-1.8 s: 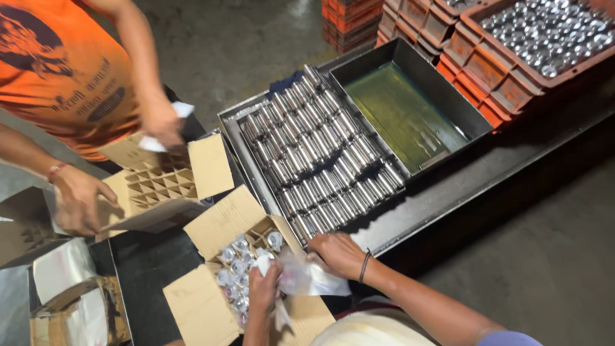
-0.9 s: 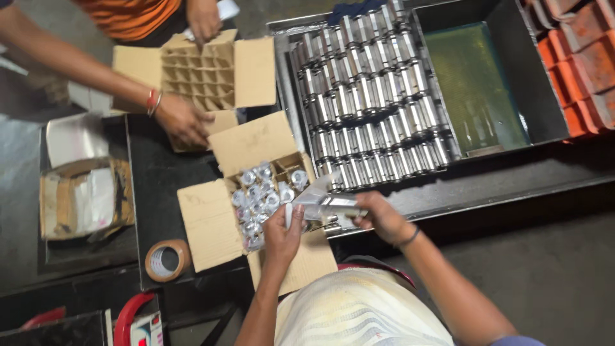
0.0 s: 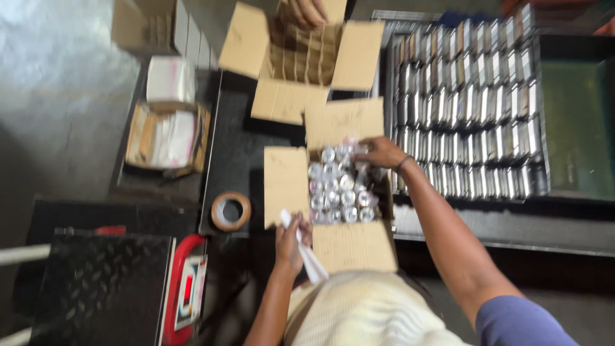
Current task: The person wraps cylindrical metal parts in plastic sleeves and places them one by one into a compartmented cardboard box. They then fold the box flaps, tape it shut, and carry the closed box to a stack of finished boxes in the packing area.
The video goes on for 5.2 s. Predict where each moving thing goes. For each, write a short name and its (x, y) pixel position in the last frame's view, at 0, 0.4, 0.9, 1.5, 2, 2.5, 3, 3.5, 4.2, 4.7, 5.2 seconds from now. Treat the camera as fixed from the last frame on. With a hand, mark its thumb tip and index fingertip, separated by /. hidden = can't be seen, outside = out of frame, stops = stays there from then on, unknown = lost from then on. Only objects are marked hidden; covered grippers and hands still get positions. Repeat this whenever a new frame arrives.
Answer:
bunch of plastic sleeves: (302, 246) (316, 232) (342, 208) (371, 217) (357, 201) (360, 210) (367, 230) (322, 236) (318, 233) (328, 208) (335, 202)
metal cylinder: (358, 154) (360, 154) (377, 168) stops
metal cylinder: hidden hidden hidden hidden (503, 141) (389, 204) (376, 212) (364, 219) (342, 179) hidden hidden
clear plastic sleeve: hidden hidden hidden (397, 231) (372, 191) (374, 186) (372, 217) (358, 221) (342, 179) hidden hidden
left hand: (298, 214)/(301, 221) (322, 215)/(328, 214) (354, 191)/(356, 189) (388, 205)/(381, 197) (369, 198)/(360, 202) (369, 209)/(379, 202) (379, 231)/(375, 233) (334, 222)/(337, 226) (325, 211)/(328, 207) (358, 203)/(356, 204) (348, 198)/(340, 201)
right hand: (353, 156)/(360, 143) (353, 153)/(364, 147) (378, 193)/(380, 195) (396, 223)/(386, 199) (479, 143)/(508, 135) (386, 213)/(391, 207) (458, 155)/(428, 146) (377, 220)/(375, 210) (335, 180)/(350, 182) (365, 216)/(365, 196) (446, 109)/(463, 104)

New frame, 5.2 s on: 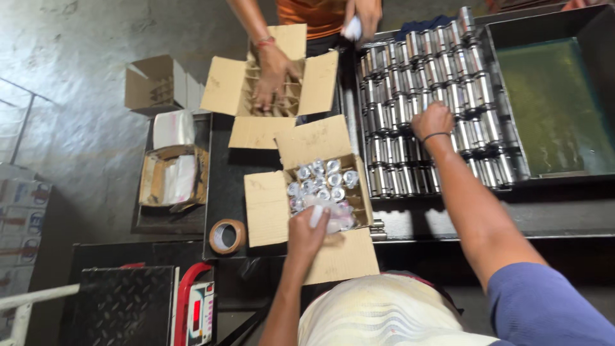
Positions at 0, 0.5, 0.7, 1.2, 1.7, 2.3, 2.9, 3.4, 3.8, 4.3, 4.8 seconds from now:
bunch of plastic sleeves: (316, 215) (346, 219) (346, 226) (291, 265) (298, 267) (300, 261) (309, 226) (334, 229) (330, 212) (319, 218) (331, 222)
metal cylinder: (439, 99) (359, 208) (348, 209) (327, 219) (294, 176) (300, 170) (297, 172) (295, 175) stops
clear plastic sleeve: (334, 215) (347, 196) (336, 195) (335, 229) (297, 176) (307, 168) hidden hidden hidden hidden hidden
clear plastic sleeve: hidden hidden hidden hidden hidden hidden hidden (344, 211) (351, 222) (346, 201) (348, 232)
left hand: (327, 210)/(323, 214) (343, 222)/(346, 215) (346, 231)/(353, 223) (283, 236)/(288, 241) (288, 239)/(291, 245) (295, 243)/(301, 241) (318, 212)/(322, 210) (331, 216)/(334, 205) (338, 217)/(335, 223) (335, 218)/(332, 218) (341, 219)/(343, 221)
right hand: (419, 111)/(435, 104) (379, 204)/(374, 217) (367, 214)/(368, 201) (346, 221)/(336, 215) (300, 169)/(301, 164) (304, 171)/(307, 160) (346, 208)/(351, 201) (349, 216)/(353, 204) (364, 221)/(366, 208) (366, 209)/(354, 164) (345, 234)/(329, 205)

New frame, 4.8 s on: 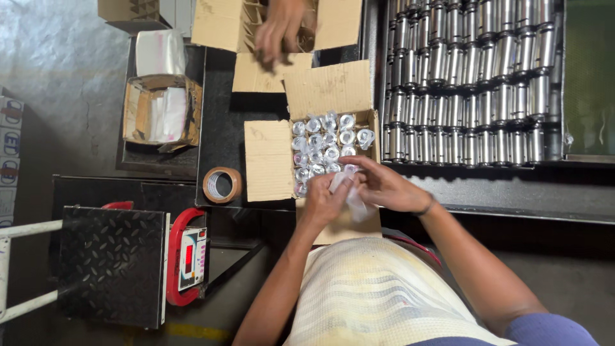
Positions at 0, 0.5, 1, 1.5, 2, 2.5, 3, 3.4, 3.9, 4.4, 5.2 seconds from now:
bunch of plastic sleeves: (336, 183) (319, 179) (335, 177) (338, 179) (340, 172) (357, 171) (331, 196) (331, 189) (349, 190) (318, 164) (335, 194)
metal cylinder: hidden (438, 60) (442, 62) (435, 86) (382, 178) (403, 177) (375, 180) hidden hidden hidden hidden
clear plastic sleeve: (354, 195) (348, 166) (360, 171) (363, 176) (360, 167) (393, 169) (375, 181) hidden hidden hidden hidden
clear plastic sleeve: hidden hidden hidden hidden hidden hidden hidden hidden (365, 164) (340, 164) (357, 185)
left hand: (348, 180)/(349, 182) (330, 179)/(322, 183) (346, 177)/(338, 182) (350, 180)/(344, 181) (351, 174)/(348, 173) (365, 173)/(363, 174) (351, 183)/(348, 182) (329, 170)/(337, 163) (351, 167)/(353, 157) (329, 167)/(324, 168) (347, 175)/(345, 176)
right hand: (352, 199)/(337, 165) (426, 74)/(446, 66) (421, 79)/(448, 70) (421, 100)/(444, 101) (399, 177)/(395, 193) (407, 170)/(392, 174) (367, 195)/(373, 175) (351, 170)/(355, 162) (371, 159)/(372, 162) (386, 139)/(403, 103) (368, 181)/(363, 174)

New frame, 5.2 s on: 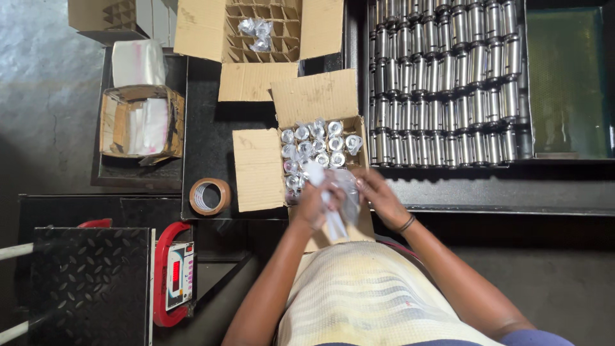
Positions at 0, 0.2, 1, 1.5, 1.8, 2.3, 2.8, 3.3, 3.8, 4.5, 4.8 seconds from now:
bunch of plastic sleeves: (325, 200) (307, 210) (323, 198) (337, 188) (331, 192) (313, 165) (336, 178) (332, 182) (346, 175) (358, 189) (311, 206)
metal cylinder: hidden hidden hidden hidden hidden hidden hidden hidden hidden (365, 181) (345, 190)
clear plastic sleeve: hidden hidden hidden hidden (359, 170) (421, 152) (415, 192) (394, 202) (374, 188) (341, 161) (347, 196)
left hand: (336, 181)/(334, 182) (311, 184)/(315, 194) (317, 180)/(322, 168) (339, 168)/(343, 157) (338, 174)/(338, 170) (325, 167)/(317, 174) (351, 182)/(347, 180) (352, 190)/(346, 187) (363, 181)/(361, 184) (357, 189)/(359, 182) (317, 179)/(321, 186)
right hand: (356, 186)/(351, 179) (359, 197)/(356, 187) (329, 186)/(334, 179) (352, 178)/(353, 171) (367, 160)/(364, 165) (428, 143)/(429, 126) (407, 144)/(408, 135) (396, 186)/(396, 184) (375, 184)/(373, 155) (372, 192)/(374, 173) (353, 193)/(354, 180)

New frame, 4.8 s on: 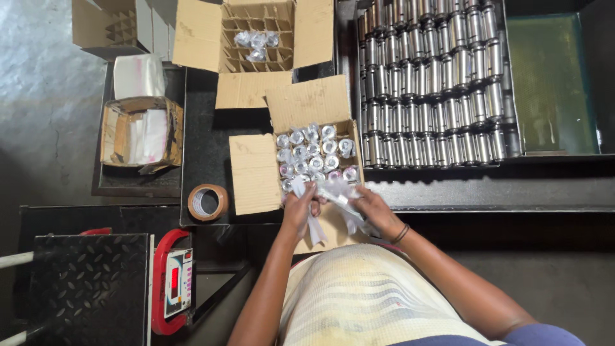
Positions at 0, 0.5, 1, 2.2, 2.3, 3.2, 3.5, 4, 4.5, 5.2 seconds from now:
bunch of plastic sleeves: (307, 210) (310, 213) (323, 193) hidden hidden hidden hidden hidden hidden hidden
metal cylinder: (341, 193) (350, 157) hidden hidden hidden hidden hidden hidden hidden hidden
metal cylinder: hidden hidden hidden (368, 174) (354, 180) (344, 130) stops
metal cylinder: hidden hidden hidden hidden hidden hidden hidden hidden (393, 81) (361, 163)
clear plastic sleeve: (343, 200) (350, 157) hidden hidden hidden hidden hidden hidden hidden hidden
clear plastic sleeve: hidden hidden (349, 177) (350, 171) (340, 165) hidden hidden hidden hidden hidden
clear plastic sleeve: hidden hidden hidden hidden hidden (323, 189) (341, 205) (345, 202) (322, 189) (332, 170)
left hand: (313, 182)/(317, 190) (313, 193)/(314, 191) (323, 182)/(327, 175) (340, 176)/(338, 176) (349, 187)/(354, 179) (324, 184)/(327, 181) (338, 181)/(332, 186) (341, 179)/(341, 197) (304, 190)/(298, 204) (320, 171)/(313, 184)
right hand: (349, 196)/(350, 183) (351, 165)/(366, 152) (359, 164)/(357, 167) (386, 177)/(381, 185) (367, 193)/(370, 174) (339, 188)/(343, 182) (357, 185)/(360, 168) (337, 195)/(328, 175) (371, 92)/(388, 90) (377, 159)/(380, 176)

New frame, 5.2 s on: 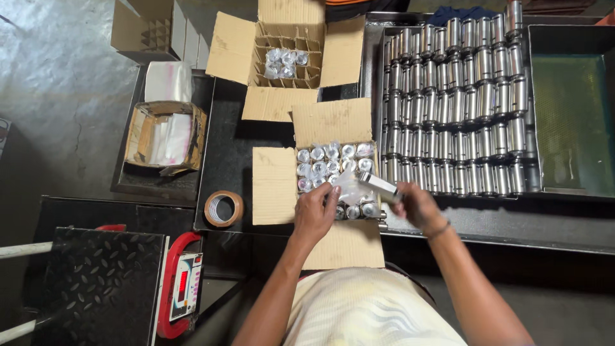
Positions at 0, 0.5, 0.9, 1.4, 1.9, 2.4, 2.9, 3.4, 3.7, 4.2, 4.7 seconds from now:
compartmented cardboard box: (337, 181) (337, 181) (342, 186) (348, 190) (347, 187) (347, 182) (313, 214) (309, 215) (309, 216) (321, 216) (323, 216)
brown tape roll: (223, 209) (223, 209) (223, 209) (223, 209) (223, 209) (223, 209) (223, 209) (223, 209) (223, 209) (223, 209) (306, 175)
metal cylinder: (379, 184) (352, 198) (355, 146) (305, 73) stops
clear plastic sleeve: (350, 188) (350, 203) (337, 143) (305, 73) stops
left hand: (338, 188)/(330, 200) (350, 196)/(354, 204) (310, 178)/(303, 172) (321, 188)/(314, 183) (318, 188)/(313, 184) (328, 224)/(326, 228) (292, 211)/(251, 179) (299, 200)/(303, 182) (296, 191)/(299, 180) (325, 226)/(326, 211) (327, 230)/(321, 212)
right hand: (394, 181)/(395, 198) (361, 198)/(358, 193) (364, 157)/(361, 141) (351, 66)/(346, 75) (366, 194)/(365, 175) (414, 225)/(400, 224) (352, 173)/(373, 149) (317, 239)/(327, 210) (360, 212)/(360, 199) (297, 198)/(295, 185) (321, 197)/(317, 188)

